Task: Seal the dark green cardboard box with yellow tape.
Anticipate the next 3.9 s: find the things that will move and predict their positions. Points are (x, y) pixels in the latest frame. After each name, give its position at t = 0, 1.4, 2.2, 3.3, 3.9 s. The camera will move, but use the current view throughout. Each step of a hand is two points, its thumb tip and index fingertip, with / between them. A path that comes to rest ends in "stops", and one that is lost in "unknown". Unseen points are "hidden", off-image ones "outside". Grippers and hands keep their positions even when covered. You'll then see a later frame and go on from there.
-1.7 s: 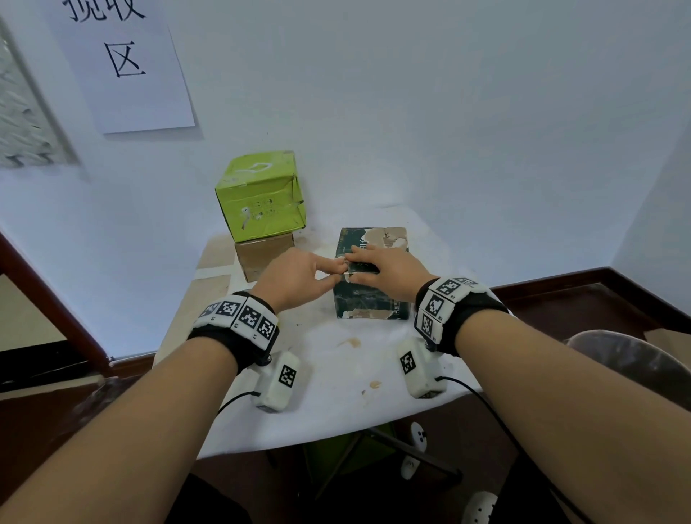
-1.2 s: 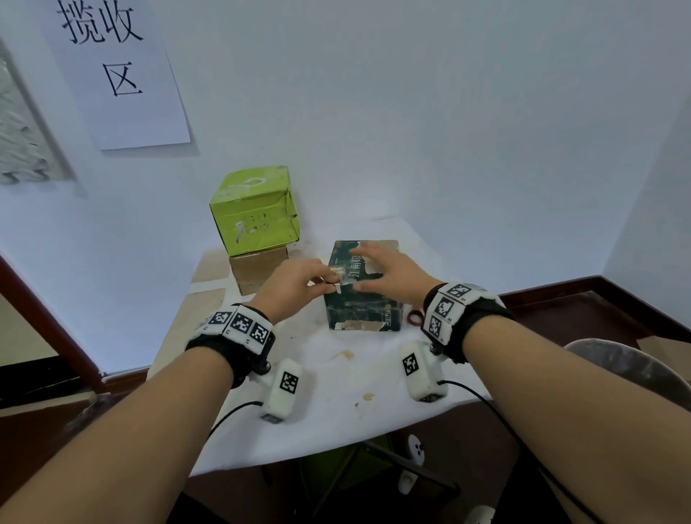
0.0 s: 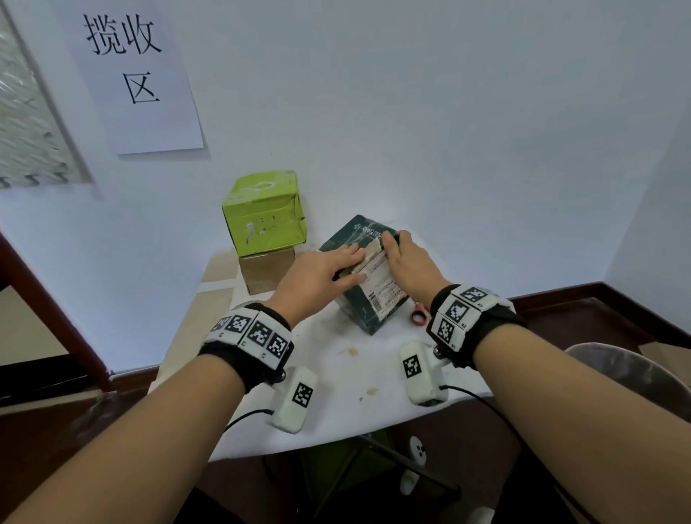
dark green cardboard box: (367, 274) (342, 277) (356, 294) (358, 295) (361, 272)
left hand: (364, 277)/(362, 247) (299, 265)/(309, 255) (314, 278)/(325, 263) (357, 294)/(371, 280) (329, 262)/(310, 217)
right hand: (383, 232)/(388, 245) (382, 283)/(394, 272) (392, 269)/(401, 270) (383, 284)/(395, 286) (391, 265)/(395, 254)

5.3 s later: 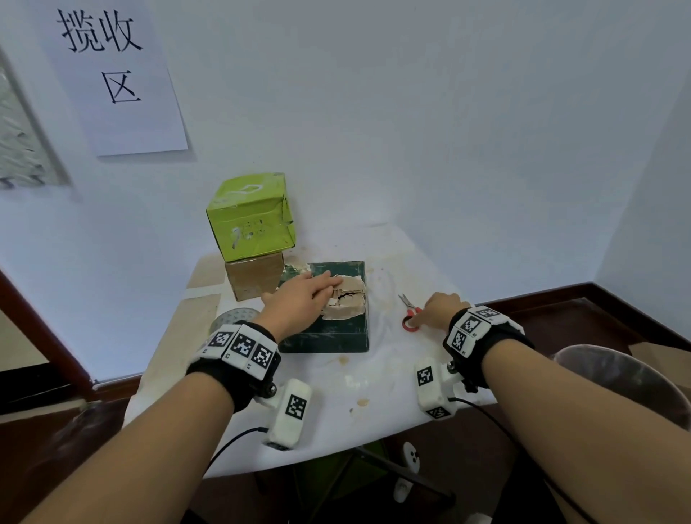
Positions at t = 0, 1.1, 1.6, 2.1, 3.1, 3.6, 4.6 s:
red-handled scissors: (411, 312) (400, 275) (368, 261) (355, 263) (374, 285) (377, 294) (372, 273)
left hand: (330, 285)/(343, 274) (347, 314)/(348, 283) (348, 313)/(349, 282) (349, 315)/(347, 283) (350, 316)/(349, 285) (351, 316)/(354, 292) (341, 309)/(350, 308)
right hand: (406, 322)/(429, 313) (404, 259)/(405, 253) (356, 262)/(351, 247) (348, 266)/(341, 249) (371, 265)/(368, 264) (380, 273)/(374, 275) (356, 274)/(362, 272)

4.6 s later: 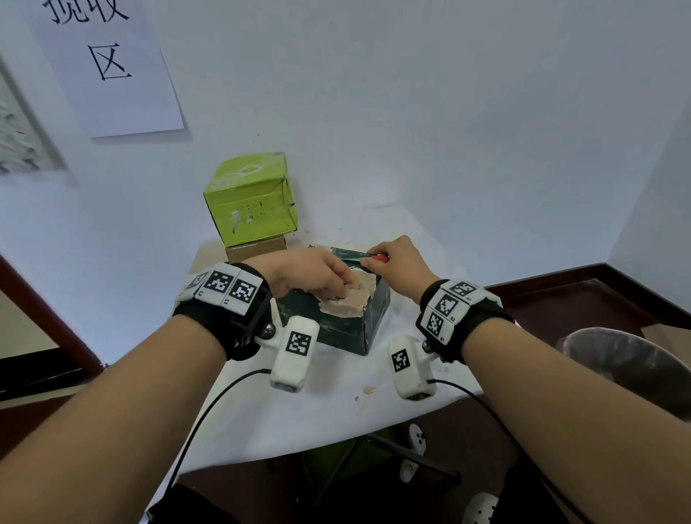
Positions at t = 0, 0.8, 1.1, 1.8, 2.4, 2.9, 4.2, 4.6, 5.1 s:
red-handled scissors: (377, 257) (376, 260) (376, 259) (378, 260) (379, 260) (377, 261) (432, 286) hidden hidden
yellow tape roll: (237, 308) (237, 308) (237, 308) (237, 308) (237, 308) (237, 308) (237, 308) (240, 332) (243, 243)
left hand: (345, 295)/(354, 294) (365, 297)/(361, 298) (360, 297)/(361, 295) (356, 288)/(360, 287) (344, 275)/(349, 274) (348, 280)/(342, 266) (330, 269)/(333, 259) (266, 294)/(254, 299) (237, 272)/(235, 273)
right hand: (360, 258)/(367, 257) (361, 260)/(368, 256) (362, 260)/(369, 255) (363, 260)/(371, 254) (363, 259)/(371, 255) (363, 259)/(370, 255) (429, 278)/(426, 273) (415, 271)/(404, 269) (351, 202)/(335, 194)

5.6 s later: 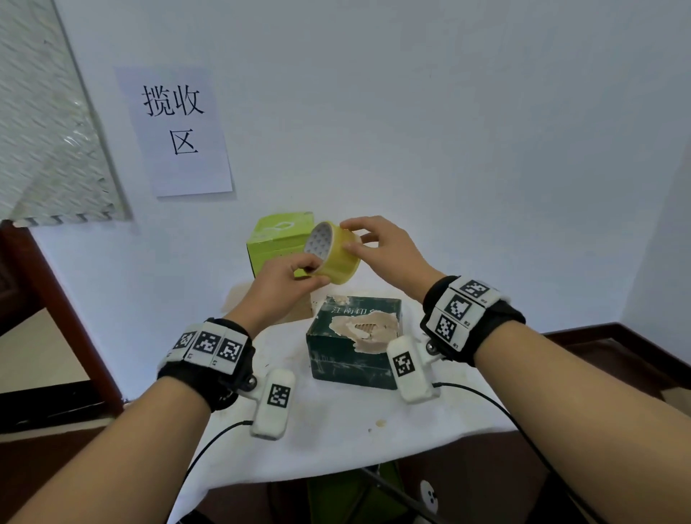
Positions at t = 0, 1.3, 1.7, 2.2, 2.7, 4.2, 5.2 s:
yellow tape roll: (333, 253) (411, 279) (415, 270) (426, 284) (438, 326) (419, 356) (419, 363)
left hand: (328, 278)/(324, 279) (377, 257)/(375, 257) (369, 241)/(368, 244) (377, 243)/(376, 248) (378, 270)/(379, 276) (358, 326)/(343, 301) (376, 300)/(371, 305)
right hand: (346, 241)/(341, 224) (383, 248)/(381, 251) (381, 246)/(397, 224) (386, 257)/(405, 259) (406, 279)/(405, 287) (393, 319)/(401, 320) (388, 304)/(393, 316)

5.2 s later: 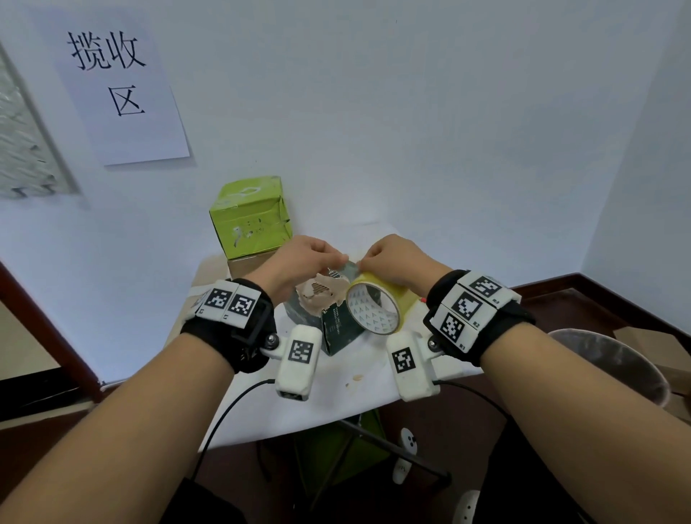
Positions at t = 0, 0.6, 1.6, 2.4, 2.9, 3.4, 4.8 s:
yellow tape roll: (379, 303) (362, 295) (374, 327) (368, 332) (365, 333) (364, 336) (363, 339)
left hand: (347, 258)/(343, 263) (326, 249)/(320, 259) (294, 258)/(290, 267) (293, 259)/(290, 266) (291, 261)/(288, 267) (291, 263)/(289, 269) (295, 265)/(292, 271)
right hand: (359, 261)/(365, 274) (348, 253)/(358, 259) (345, 285)/(372, 301) (349, 289)/(366, 302) (348, 290)/(364, 303) (346, 294)/(361, 305) (347, 295)/(361, 311)

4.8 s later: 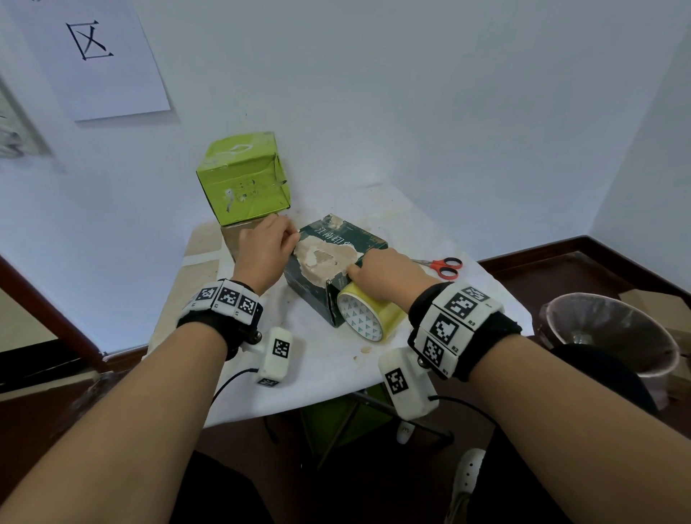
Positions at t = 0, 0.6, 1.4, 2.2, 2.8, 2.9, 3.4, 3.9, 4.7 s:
left hand: (295, 231)/(291, 237) (295, 234)/(293, 241) (289, 231)/(294, 230) (301, 238)/(310, 229) (281, 258)/(299, 242) (281, 253)/(301, 241) (301, 263)/(326, 256) (304, 268)/(325, 256) (349, 251)/(349, 248)
right hand: (353, 263)/(369, 281) (353, 264)/(369, 280) (352, 262)/(368, 278) (351, 261)/(368, 278) (350, 261)/(370, 282) (349, 261)/(369, 281) (355, 263)/(360, 278) (359, 269)/(366, 285) (361, 280)/(364, 297)

